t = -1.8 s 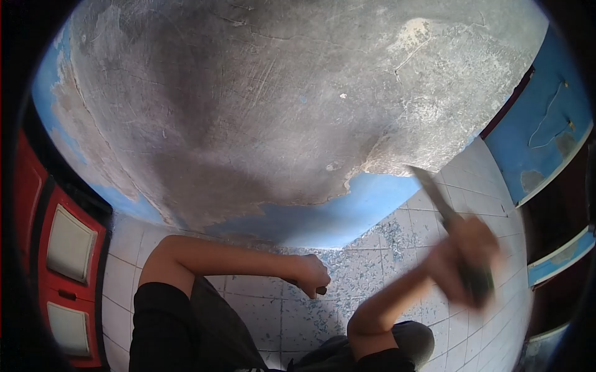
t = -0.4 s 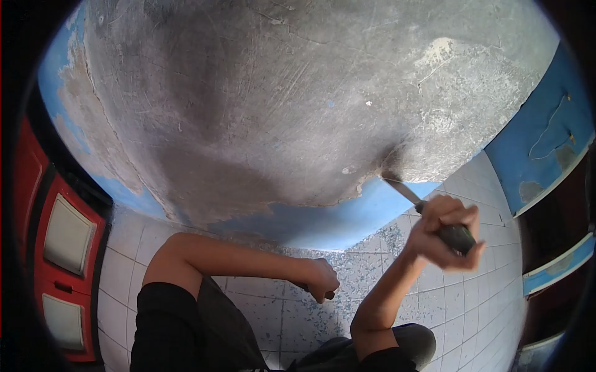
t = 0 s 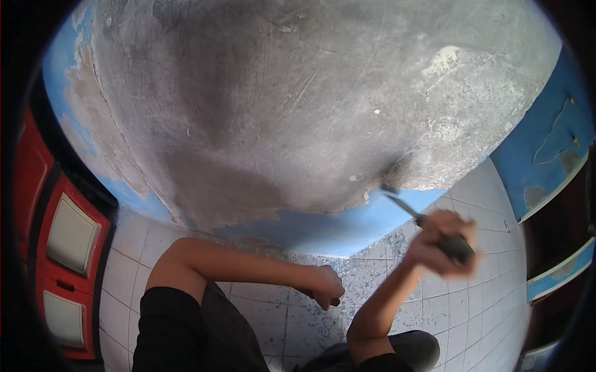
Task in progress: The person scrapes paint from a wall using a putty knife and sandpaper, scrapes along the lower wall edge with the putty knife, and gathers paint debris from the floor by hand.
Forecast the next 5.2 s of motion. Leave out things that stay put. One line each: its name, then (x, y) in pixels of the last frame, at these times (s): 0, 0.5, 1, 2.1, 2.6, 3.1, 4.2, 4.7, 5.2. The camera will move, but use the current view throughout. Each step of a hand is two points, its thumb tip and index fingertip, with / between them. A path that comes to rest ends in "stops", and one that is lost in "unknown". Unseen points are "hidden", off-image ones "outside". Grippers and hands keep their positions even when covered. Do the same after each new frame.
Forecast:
putty knife with green and black handle: (423, 221) (420, 216) (441, 250) (413, 215) (424, 232) (419, 220) (450, 259) (421, 216) (456, 252)
right hand: (481, 254)/(451, 229) (472, 283)/(456, 243) (470, 322)/(458, 271) (478, 248)/(439, 216) (467, 313)/(443, 261) (464, 274)/(441, 238) (463, 343)/(455, 298) (460, 267)/(443, 231) (472, 316)/(459, 276)

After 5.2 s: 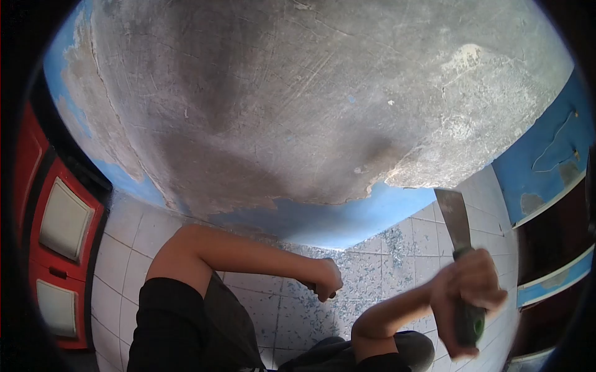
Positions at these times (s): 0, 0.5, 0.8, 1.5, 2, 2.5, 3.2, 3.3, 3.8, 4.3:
putty knife with green and black handle: (463, 255) (462, 225) (469, 238) (464, 217) (463, 211) (480, 234) (476, 228) (488, 241) (457, 207) (475, 235)
right hand: (475, 321)/(464, 280) (486, 289)/(487, 247) (478, 329)/(477, 281) (483, 270)/(472, 230) (504, 269)/(484, 215) (506, 312)/(496, 257) (509, 284)/(491, 242) (510, 328)/(500, 273) (494, 271)/(472, 224) (495, 298)/(485, 243)

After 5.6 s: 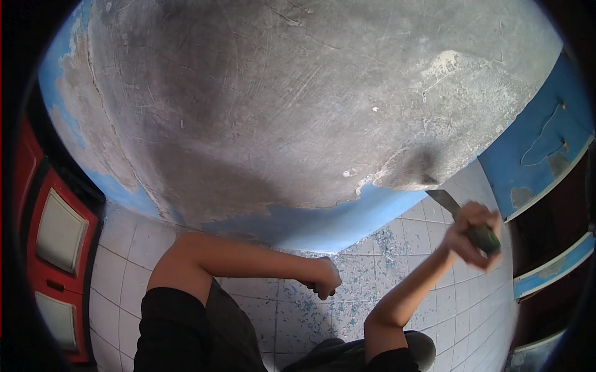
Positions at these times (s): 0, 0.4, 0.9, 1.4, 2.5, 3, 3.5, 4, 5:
putty knife with green and black handle: (459, 215) (447, 217) (462, 223) (452, 207) (478, 223) (474, 219) (482, 230) (474, 222) (471, 222)
small dark-handled scraper: (322, 289) (322, 289) (314, 287) (308, 288) (309, 291) (308, 292) (311, 289) (305, 290) (302, 287)
left hand: (318, 299)/(318, 291) (320, 294)/(318, 287) (313, 294)/(312, 288) (307, 294)/(305, 288) (312, 301)/(309, 289) (310, 300)/(307, 290) (311, 299)/(308, 289) (309, 300)/(306, 290) (305, 297)/(304, 288)
right hand: (503, 262)/(476, 222) (484, 241)/(460, 217) (513, 244)/(487, 231) (504, 221)/(476, 217) (512, 257)/(489, 238) (507, 245)/(482, 226) (513, 269)/(493, 251) (509, 246)/(483, 228) (508, 256)/(488, 238)

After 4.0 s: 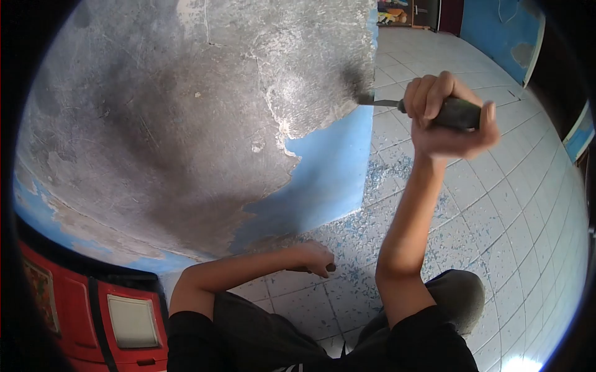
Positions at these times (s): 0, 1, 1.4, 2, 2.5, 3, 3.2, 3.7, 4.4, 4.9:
putty knife with green and black handle: (405, 106) (414, 109) (416, 114) (345, 134) (363, 125) (380, 92) (337, 136) (433, 114) (232, 231) (239, 234)
small dark-handled scraper: (319, 268) (315, 266) (315, 264) (321, 266) (330, 268) (334, 266) (331, 265) (335, 267) (306, 233) (307, 277)
left hand: (326, 277)/(322, 267) (320, 275)/(319, 265) (321, 272)/(322, 262) (322, 272)/(320, 264) (330, 273)/(328, 271) (336, 270)/(333, 270) (333, 269)/(330, 268) (336, 272)/(334, 271) (316, 249)/(318, 251) (321, 294)/(323, 294)
right hand: (498, 109)/(433, 106) (515, 127)/(458, 115) (523, 137)/(459, 133) (476, 191)/(392, 154) (453, 291)/(412, 200) (464, 371)/(446, 232) (389, 204)/(363, 168) (480, 265)/(434, 209) (221, 240)/(250, 230) (230, 287)/(241, 264)

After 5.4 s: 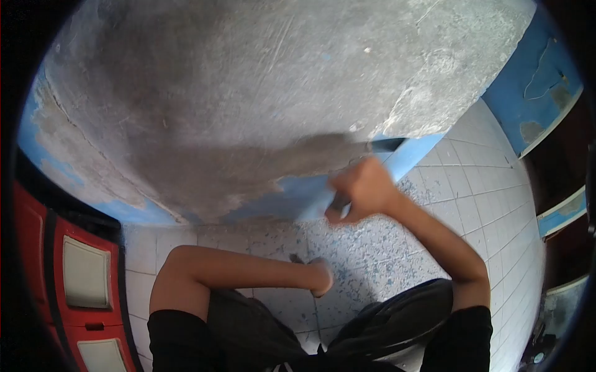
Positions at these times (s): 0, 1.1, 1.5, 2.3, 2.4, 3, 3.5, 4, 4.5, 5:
putty knife with green and black handle: (359, 177) (325, 235) (368, 178) (343, 190) (331, 222) (373, 160) (355, 170) (348, 183) (359, 174) (353, 180)
small dark-handled scraper: (302, 265) (308, 267) (310, 268) (314, 283) (321, 285) (305, 267) (306, 269) (310, 273) (303, 265) (303, 270)
left hand: (319, 291)/(318, 289) (331, 278)/(328, 280) (319, 287)/(312, 282) (313, 286)/(308, 280) (315, 284)/(310, 278) (312, 285)/(311, 283) (309, 285)/(311, 281) (321, 275)/(317, 266) (313, 289)/(313, 281) (306, 285)/(303, 277)
right hand: (313, 247)/(332, 226) (298, 283)/(317, 248) (316, 247)/(331, 221) (303, 256)/(321, 226) (303, 277)/(319, 243) (311, 238)/(330, 207) (306, 246)/(326, 212) (297, 256)/(317, 225) (304, 240)/(328, 209) (298, 251)/(324, 221)

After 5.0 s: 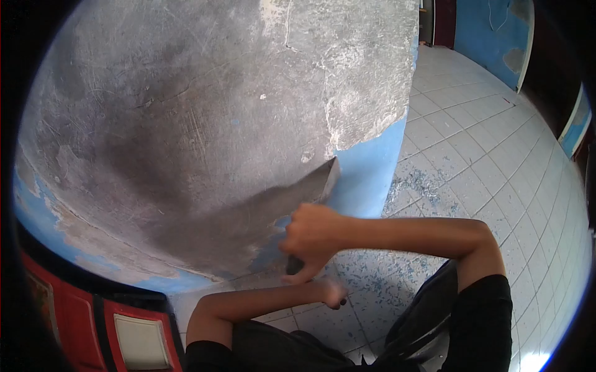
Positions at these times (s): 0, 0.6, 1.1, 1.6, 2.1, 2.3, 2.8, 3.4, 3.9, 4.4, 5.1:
putty knife with green and black handle: (319, 206) (317, 219) (329, 199) (321, 215) (345, 183) (326, 205) (373, 158) (356, 166) (327, 171) (329, 200) (340, 168)
small dark-handled scraper: (328, 294) (340, 295) (337, 294) (343, 295) (329, 282) (338, 294) (344, 273) (337, 276) (337, 278) (345, 273) (349, 274)
left hand: (335, 306)/(331, 300) (335, 305)/(336, 297) (335, 309)/(337, 294) (342, 304)/(333, 298) (340, 301)/(334, 295) (338, 300)/(338, 296) (358, 295)/(359, 292) (346, 298)/(349, 296) (345, 301)/(348, 299) (355, 294)/(358, 293) (354, 295)/(356, 295)
right hand: (286, 283)/(306, 251) (298, 285)/(311, 250) (304, 273)/(313, 241) (300, 288)/(315, 253) (308, 251)/(327, 222) (304, 280)/(318, 245) (492, 175)/(420, 161) (449, 182)/(393, 172) (401, 236)/(383, 185) (311, 218)/(332, 197) (398, 156)/(372, 168)

